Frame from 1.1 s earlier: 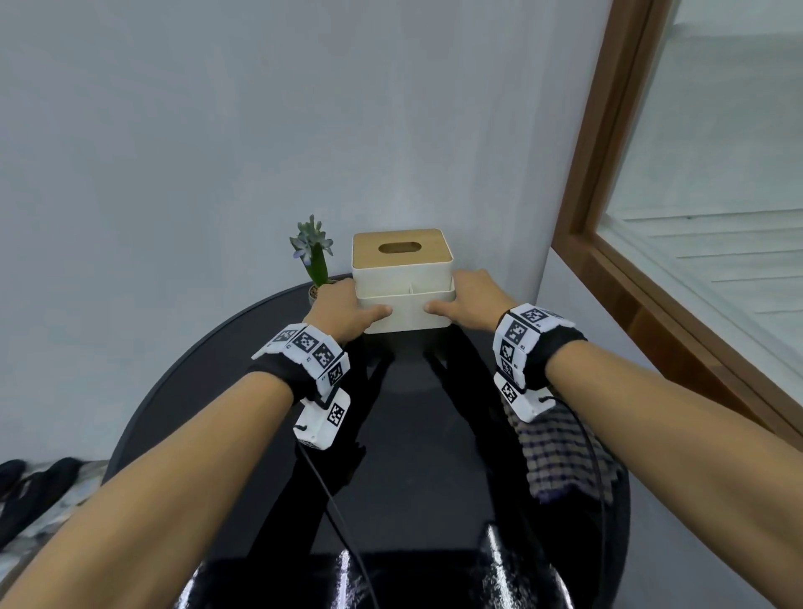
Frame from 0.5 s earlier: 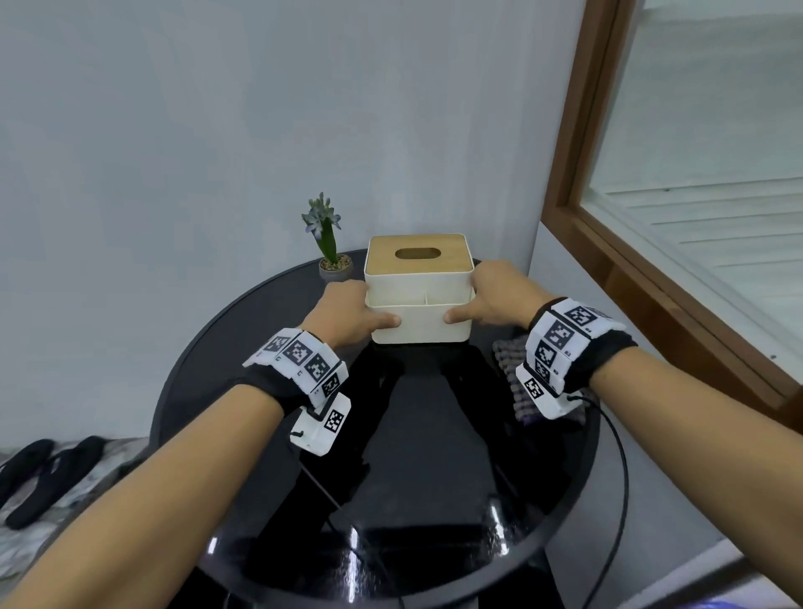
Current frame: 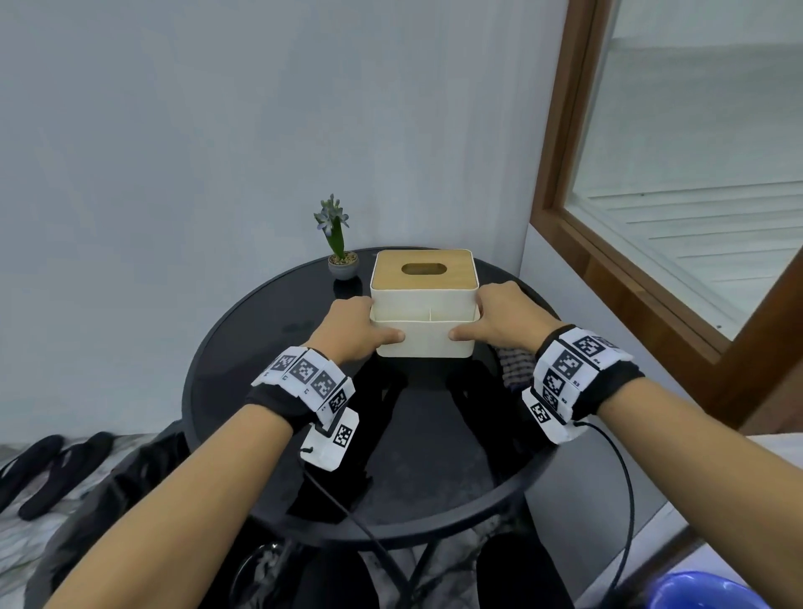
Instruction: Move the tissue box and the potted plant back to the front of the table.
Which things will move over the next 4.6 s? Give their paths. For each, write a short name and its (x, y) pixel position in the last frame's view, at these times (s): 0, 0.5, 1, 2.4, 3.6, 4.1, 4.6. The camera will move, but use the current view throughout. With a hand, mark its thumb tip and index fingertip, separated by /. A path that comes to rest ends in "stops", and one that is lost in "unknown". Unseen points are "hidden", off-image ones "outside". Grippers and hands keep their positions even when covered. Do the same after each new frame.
left hand: (403, 331)/(384, 315) (400, 334)/(385, 314) (400, 338)/(381, 316) (373, 324)/(344, 303) (351, 274)/(337, 267) (352, 270)/(340, 263) (349, 270)/(335, 260)
right hand: (448, 332)/(475, 318) (444, 346)/(466, 310) (459, 344)/(468, 304) (442, 306)/(466, 264) (371, 299)/(381, 257) stops

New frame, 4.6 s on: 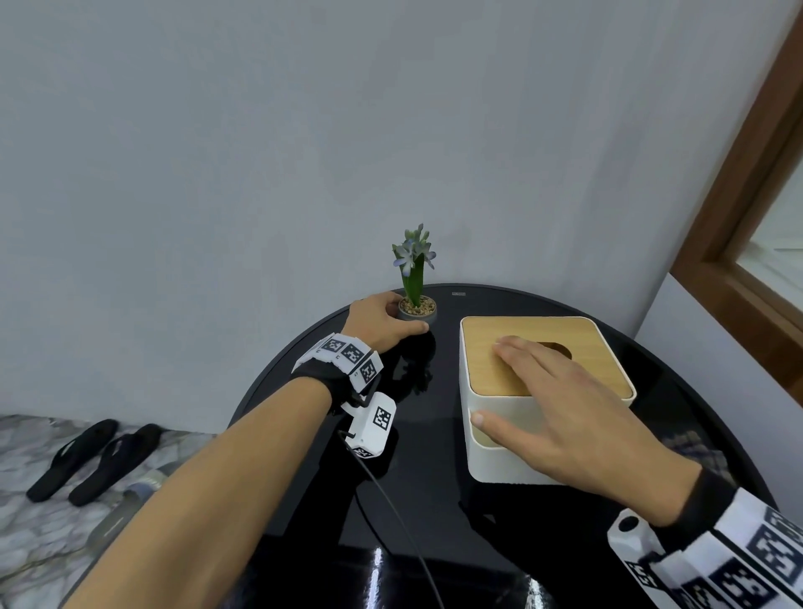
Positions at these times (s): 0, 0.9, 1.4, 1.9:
small potted plant with blue flowers: (414, 281) (402, 352) (408, 375) (410, 373)
left hand: (428, 325)/(410, 305) (413, 407)/(398, 368) (417, 426)/(399, 382) (424, 428)/(403, 381)
right hand: (476, 413)/(489, 335) (482, 414)/(498, 346) stops

